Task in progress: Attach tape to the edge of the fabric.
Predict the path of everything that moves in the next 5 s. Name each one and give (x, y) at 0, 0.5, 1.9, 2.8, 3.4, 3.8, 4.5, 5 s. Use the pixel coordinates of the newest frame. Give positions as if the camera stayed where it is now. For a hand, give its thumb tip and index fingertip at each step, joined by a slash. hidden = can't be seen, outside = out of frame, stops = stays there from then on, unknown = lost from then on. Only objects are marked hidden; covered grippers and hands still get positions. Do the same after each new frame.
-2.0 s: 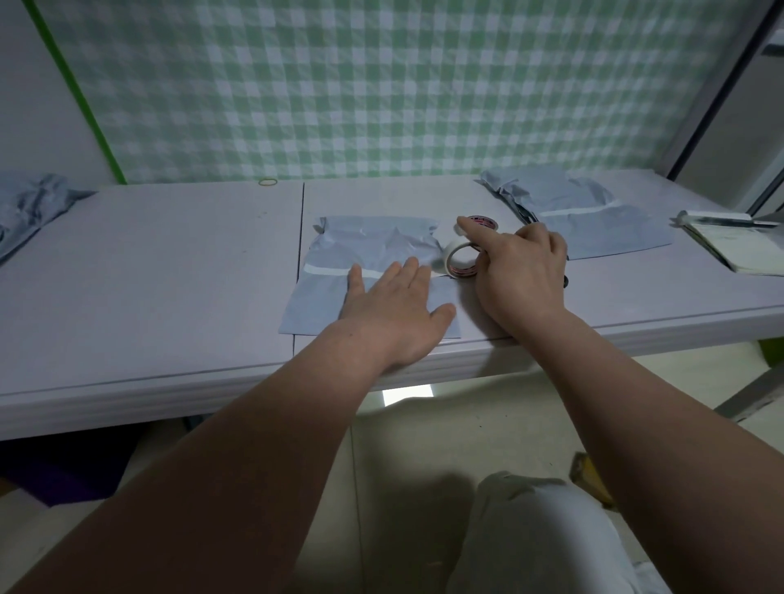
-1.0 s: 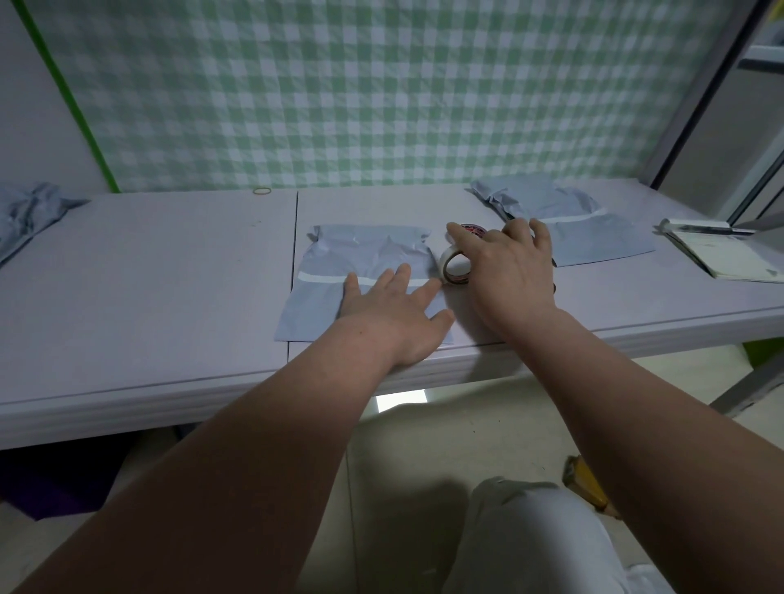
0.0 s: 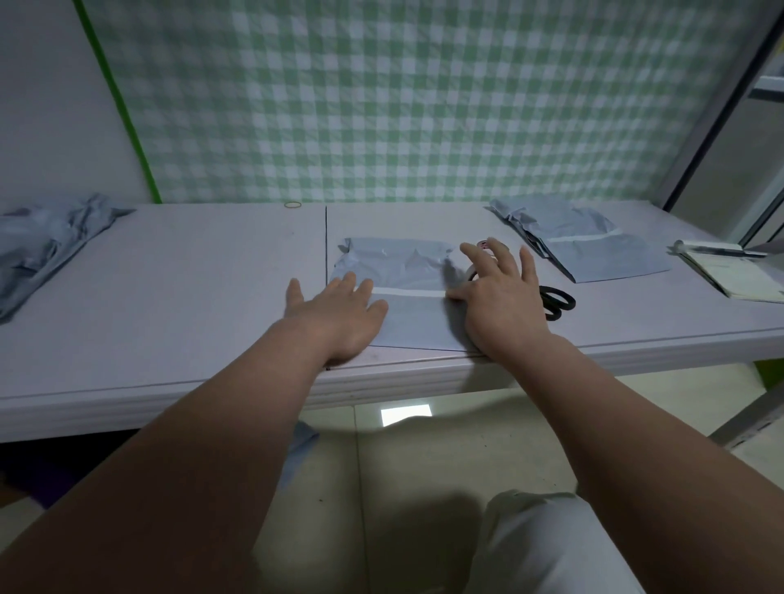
white tape roll with red core: (474, 276) (474, 276) (491, 272) (453, 272) (445, 272) (442, 272) (438, 273) (434, 269)
black-handled scissors: (549, 298) (549, 298) (557, 287) (531, 303) (512, 312) (497, 309) (482, 312) (508, 301)
left hand: (379, 297)/(368, 274) (392, 300)/(374, 270) (446, 284)/(446, 285) (424, 280)/(427, 280) stops
right hand: (464, 287)/(442, 291) (467, 287)/(446, 290) (547, 297)/(547, 299) (500, 292)/(501, 305) (494, 303)/(498, 323) (478, 299)/(482, 312) (470, 300)/(466, 313) (493, 290)/(507, 309)

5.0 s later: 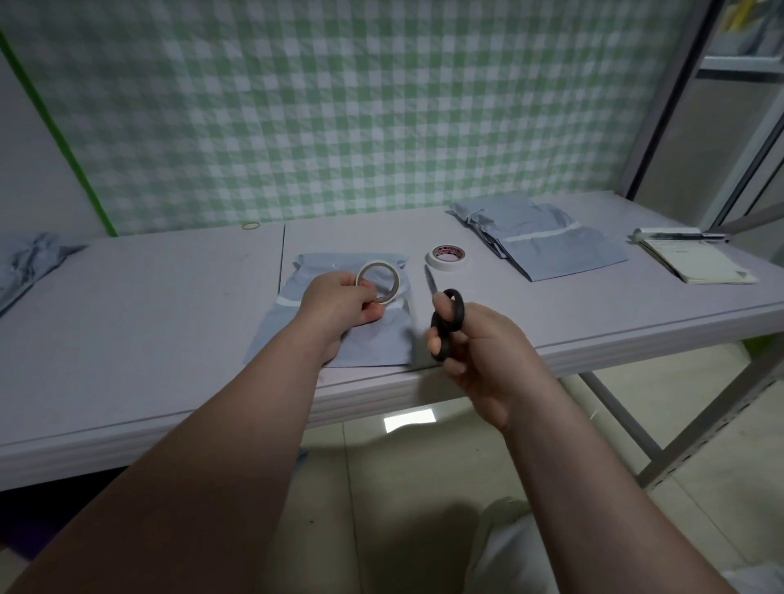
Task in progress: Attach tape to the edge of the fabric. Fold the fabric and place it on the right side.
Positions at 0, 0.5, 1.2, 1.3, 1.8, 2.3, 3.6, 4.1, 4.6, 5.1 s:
grey-blue fabric piece with white tape strip: (338, 307) (338, 307) (338, 307) (338, 307) (338, 307) (338, 307) (524, 197) (578, 221) (585, 220) (587, 193)
white tape roll with red core: (379, 282) (287, 260) (202, 316) stops
left hand: (370, 293)/(373, 291) (279, 251)/(289, 285) (307, 292)/(321, 289) (343, 304)/(358, 307) (335, 316)/(333, 295) (335, 319)/(321, 301) (476, 215)/(490, 196) (542, 256)/(538, 231) (518, 212)/(505, 213) (498, 200)/(512, 200)
right hand: (431, 300)/(444, 319) (465, 301)/(462, 299) (319, 325)/(332, 303) (323, 340)/(322, 297) (335, 333)/(355, 295) (351, 326)/(381, 309) (546, 224)/(532, 213) (598, 229)/(578, 212) (511, 236)/(523, 212) (510, 238)/(525, 211)

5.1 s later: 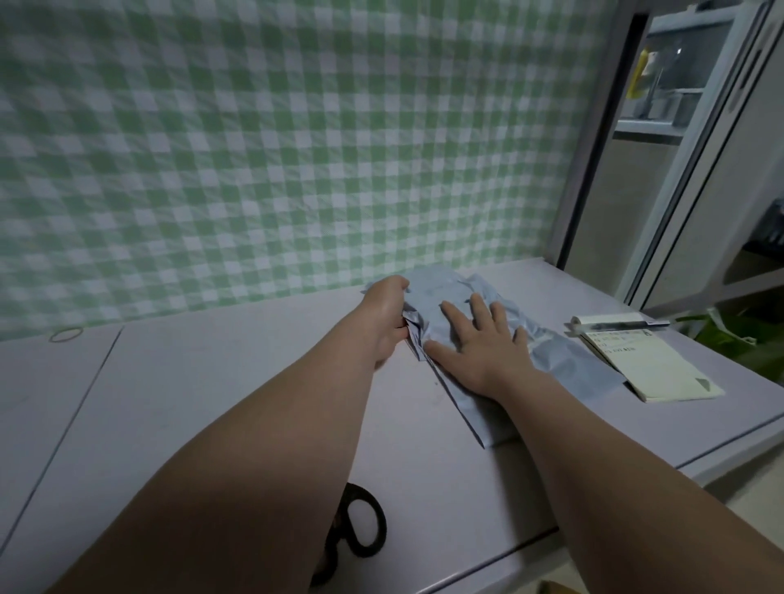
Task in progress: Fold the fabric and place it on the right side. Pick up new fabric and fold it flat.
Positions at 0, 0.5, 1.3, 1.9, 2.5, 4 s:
grey-blue fabric piece with white tape strip: (502, 343) (487, 354) stops
left hand: (407, 291)/(422, 294) (283, 343)/(289, 339) outside outside outside outside
right hand: (427, 338)/(445, 298) (290, 394)/(314, 361) outside outside outside/(18, 483) outside

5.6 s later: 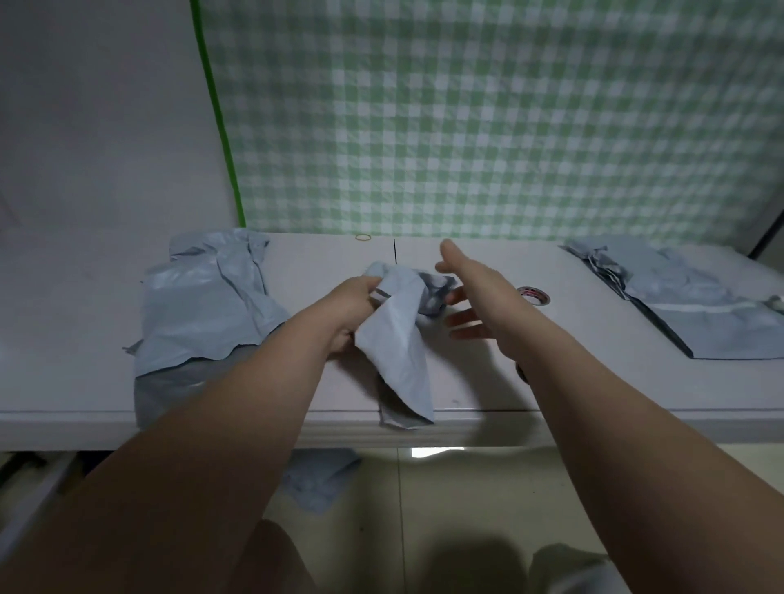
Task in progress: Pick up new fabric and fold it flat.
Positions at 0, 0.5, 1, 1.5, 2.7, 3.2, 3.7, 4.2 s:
grey-blue fabric piece with darker flap: (402, 333) (395, 384) (411, 354) (411, 261) (418, 371) (414, 383) stops
left hand: (384, 294)/(397, 298) (351, 363)/(367, 343) (328, 330)/(354, 324) (321, 147)/(332, 140) (361, 410)/(352, 406) (406, 289)/(411, 263) (410, 331)/(411, 287) (410, 333)/(416, 300)
right hand: (442, 245)/(431, 277) (423, 345)/(443, 329) (505, 317)/(478, 301) (545, 134)/(522, 134) (504, 384)/(494, 382) (422, 277)/(427, 258) (397, 319)/(419, 290) (406, 329)/(414, 302)

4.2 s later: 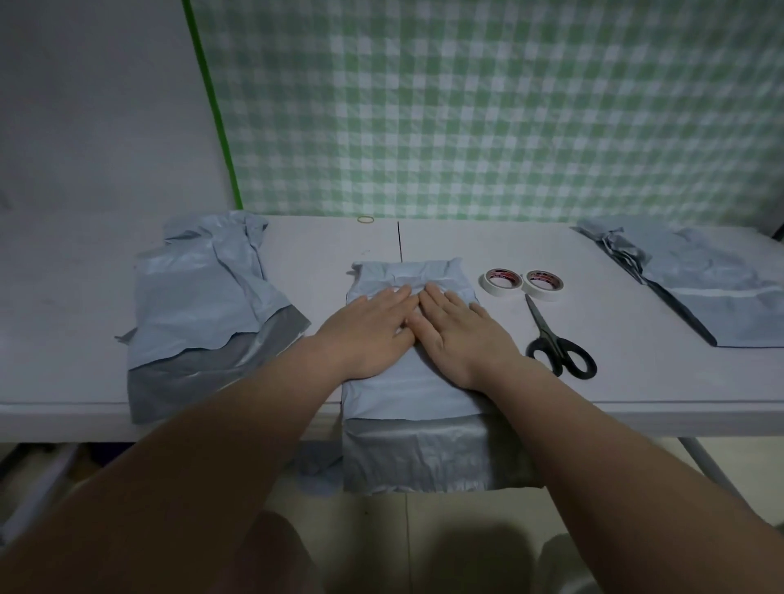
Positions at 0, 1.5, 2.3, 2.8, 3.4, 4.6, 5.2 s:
grey-blue fabric piece with darker flap: (416, 374) (416, 374) (416, 374) (432, 359) (421, 336) (415, 335) (415, 338)
left hand: (416, 321)/(422, 285) (389, 381)/(406, 333) (360, 435)/(382, 368) (371, 380)/(369, 397) (354, 331)/(346, 325) (397, 373)/(397, 340) (398, 377)/(398, 336)
right hand: (411, 316)/(420, 287) (439, 362)/(431, 324) (529, 424)/(469, 372) (500, 385)/(489, 376) (497, 333)/(506, 364) (491, 335)/(481, 335) (496, 348)/(477, 339)

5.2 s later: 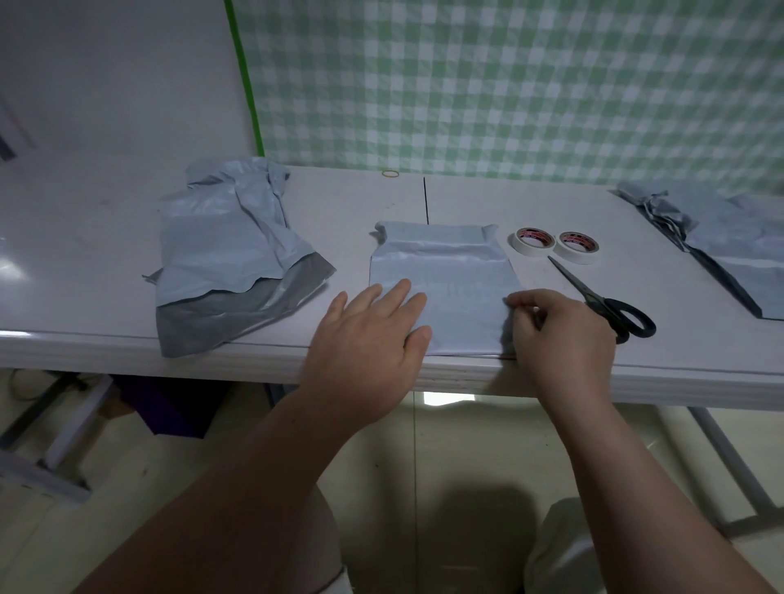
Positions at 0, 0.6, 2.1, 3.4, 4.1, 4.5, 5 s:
left hand: (424, 327)/(423, 290) (417, 332)/(424, 287) (390, 304)/(391, 304) (407, 309)/(399, 262) (367, 293)/(389, 273) (370, 306)/(392, 275) (354, 288)/(366, 237)
right hand: (524, 306)/(504, 297) (530, 308)/(514, 303) (418, 319)/(406, 286) (414, 301)/(411, 262) (445, 312)/(450, 271) (373, 346)/(367, 291) (399, 298)/(390, 260)

